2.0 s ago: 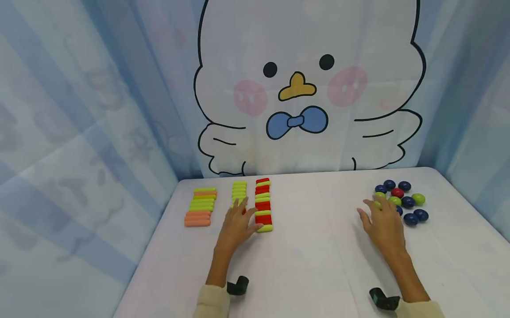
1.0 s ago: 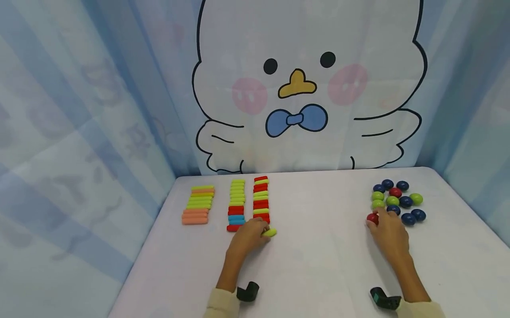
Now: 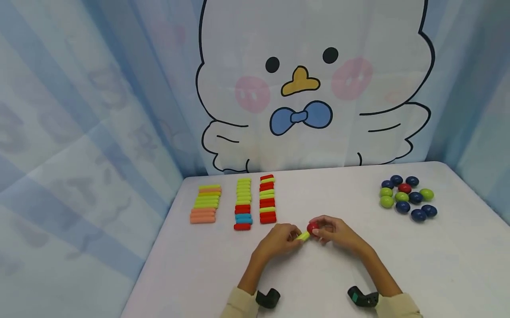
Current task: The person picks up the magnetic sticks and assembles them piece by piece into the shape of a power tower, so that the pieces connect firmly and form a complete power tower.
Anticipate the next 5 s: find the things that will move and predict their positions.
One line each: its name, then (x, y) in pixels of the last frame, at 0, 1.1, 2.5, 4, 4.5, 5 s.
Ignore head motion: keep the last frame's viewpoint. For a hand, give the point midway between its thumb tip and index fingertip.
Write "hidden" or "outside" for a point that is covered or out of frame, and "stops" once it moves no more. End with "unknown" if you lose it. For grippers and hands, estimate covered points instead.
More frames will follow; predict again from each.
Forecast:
lime green magnetic stick: (303, 237) (310, 244) (319, 245) (308, 232) (304, 222) (303, 221)
red ball: (313, 228) (314, 227) (309, 229) (292, 230) (289, 224) (289, 225)
red magnetic stick: (268, 221) (287, 231) (300, 242) (299, 247) (300, 239) (301, 238)
lime green ball: (386, 202) (386, 202) (386, 202) (371, 208) (328, 211) (318, 216)
left hand: (302, 239) (289, 233) (303, 238) (300, 228) (298, 221) (299, 222)
right hand: (313, 227) (314, 225) (308, 226) (369, 207) (327, 210) (317, 215)

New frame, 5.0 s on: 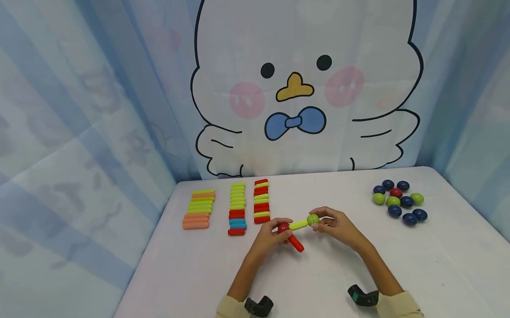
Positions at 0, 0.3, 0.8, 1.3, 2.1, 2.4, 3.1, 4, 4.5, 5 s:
lime green magnetic stick: (298, 225) (296, 233) (294, 230) (293, 228) (289, 224) (284, 220) (290, 233) (292, 245) (290, 254) (291, 256)
red ball: (284, 230) hidden hidden hidden hidden hidden (293, 249) (302, 258) (303, 266) (305, 267)
red magnetic stick: (296, 243) (299, 253) (299, 249) (303, 245) (301, 239) (297, 233) (306, 240) (308, 244) (306, 251) (306, 251)
lime green ball: (312, 220) (307, 223) (304, 220) (300, 216) (293, 210) (286, 205) (288, 221) (283, 234) (278, 244) (278, 247)
dark blue ball: (394, 211) (394, 211) (394, 211) (392, 211) (344, 219) (318, 225) (318, 231) (313, 231) (308, 235) (308, 236)
red magnetic stick: (262, 220) (262, 220) (262, 220) (262, 220) (262, 220) (262, 220) (262, 220) (265, 221) (267, 227) (287, 229)
left hand: (293, 226) (299, 234) (299, 232) (298, 230) (295, 225) (290, 221) (293, 234) (266, 225) (271, 229) (289, 230)
right hand: (312, 219) (309, 222) (364, 204) (389, 208) (342, 216) (317, 223) (317, 228) (310, 228) (307, 233) (307, 234)

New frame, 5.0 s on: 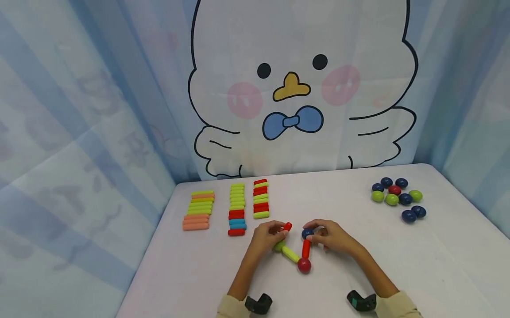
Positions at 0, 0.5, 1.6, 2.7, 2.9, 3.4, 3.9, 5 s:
lime green magnetic stick: (291, 254) (292, 255) (296, 241) (293, 242) (293, 242) (293, 242) (293, 242) (293, 228)
red ball: (304, 265) (306, 265) (305, 256) (303, 255) (303, 255) (303, 255) (301, 256) (294, 242)
red magnetic stick: (306, 249) (307, 249) (311, 242) (309, 242) (309, 242) (309, 242) (308, 243) (306, 235)
lime green ball: (278, 246) hidden (288, 230) (286, 231) (286, 231) (286, 231) (285, 232) (292, 216)
dark blue ball: (308, 234) (308, 234) (317, 230) (315, 229) (315, 229) (315, 229) (314, 231) (319, 227)
red magnetic stick: (286, 228) (294, 239) (302, 230) (299, 230) (299, 230) (299, 230) (299, 231) (305, 222)
red magnetic stick: (236, 232) (236, 232) hidden (275, 218) (280, 219) (283, 220) (284, 221) (292, 207)
lime green magnetic stick: (261, 215) (261, 215) (261, 215) (261, 215) (261, 215) (261, 215) (261, 215) (269, 226)
left hand: (288, 228) (296, 238) (248, 226) (279, 219) (283, 218) (286, 218) (270, 220) (273, 227)
right hand: (306, 232) (307, 232) (315, 228) (313, 226) (312, 227) (311, 228) (312, 230) (315, 224)

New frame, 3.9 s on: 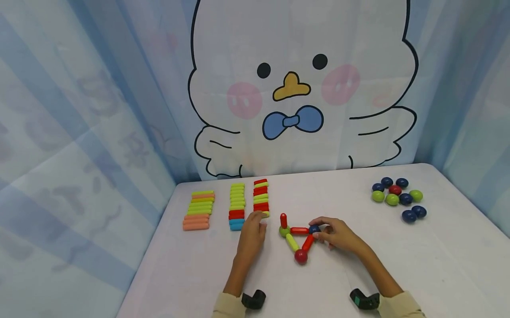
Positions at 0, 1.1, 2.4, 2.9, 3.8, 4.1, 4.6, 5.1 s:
lime green magnetic stick: (292, 242) (293, 228) hidden (285, 227) (291, 220) stops
red ball: (301, 256) (294, 242) hidden (278, 239) (283, 232) (283, 232) hidden hidden
red magnetic stick: (308, 243) (306, 235) hidden (293, 239) (298, 232) stops
lime green ball: (284, 231) (292, 216) (285, 221) (290, 217) (296, 211) stops
dark blue ball: (314, 231) (319, 227) (307, 242) (309, 239) (314, 233) stops
red magnetic stick: (299, 231) (305, 222) hidden (299, 226) (304, 220) stops
red magnetic stick: (284, 221) (292, 207) (286, 212) (291, 207) (297, 201) stops
lime green magnetic stick: (264, 215) (268, 226) (307, 232) (309, 229) (314, 223) stops
light blue magnetic stick: (237, 227) (237, 227) (237, 227) (244, 226) (252, 228) (275, 217) (282, 223) (283, 223)
left hand: (269, 219) (273, 227) (306, 226) (250, 225) (257, 228) (279, 217) (286, 228) (287, 230)
right hand: (312, 230) (315, 224) (307, 240) (309, 237) (313, 231) (313, 231) (313, 231) (330, 216)

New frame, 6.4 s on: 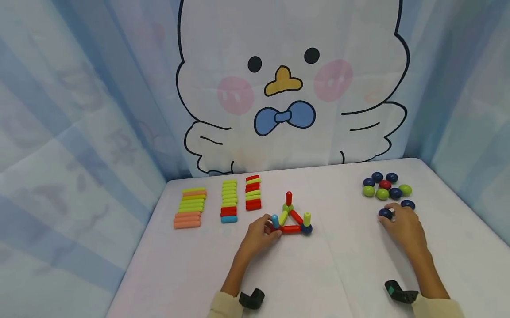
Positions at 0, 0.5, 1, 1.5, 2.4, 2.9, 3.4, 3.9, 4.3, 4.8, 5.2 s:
dark blue ball: (385, 215) (350, 207) (316, 194) (299, 190) (291, 188) stops
dark blue ball: (408, 205) (408, 205) (408, 205) (408, 205) (408, 205) (408, 205) (408, 205) (408, 205) (406, 205) (404, 207) (395, 194)
right hand: (383, 213) (346, 204) (315, 193) (299, 189) (291, 188) (293, 186) (347, 189) (412, 195) (409, 202) (405, 205) (395, 192)

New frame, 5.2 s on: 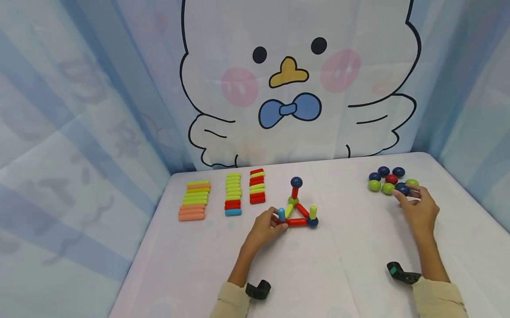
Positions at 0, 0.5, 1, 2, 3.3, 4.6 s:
lime green magnetic stick: (288, 210) (288, 210) (288, 210) (289, 210) (302, 236) (304, 226)
red ball: hidden hidden hidden hidden (317, 245) (319, 226)
red magnetic stick: (296, 223) (296, 223) (296, 223) (297, 222) (315, 227) (308, 214)
lime green ball: (293, 201) (293, 201) (293, 201) (293, 201) (288, 228) (288, 228)
dark blue ball: (312, 222) (312, 222) (312, 222) (311, 221) (314, 215) (299, 205)
red magnetic stick: (302, 210) (302, 210) (302, 210) (302, 210) (302, 221) (294, 214)
red magnetic stick: (295, 193) (295, 193) (295, 193) (295, 193) (287, 220) (285, 220)
lime green magnetic stick: (313, 212) (313, 212) (313, 212) (313, 213) (314, 208) (299, 198)
light blue magnetic stick: (281, 215) (281, 215) (281, 215) (282, 215) (318, 237) (318, 219)
dark blue ball: (296, 182) (296, 182) (296, 182) (296, 182) (286, 208) (283, 208)
dark blue ball: (402, 190) (345, 196) (319, 199) (314, 203) (314, 198) (298, 188)
lime green ball: (375, 185) (375, 185) (375, 185) (375, 185) (366, 190) (319, 207)
right hand: (401, 187) (341, 194) (315, 201) (314, 220) (363, 190) (316, 208)

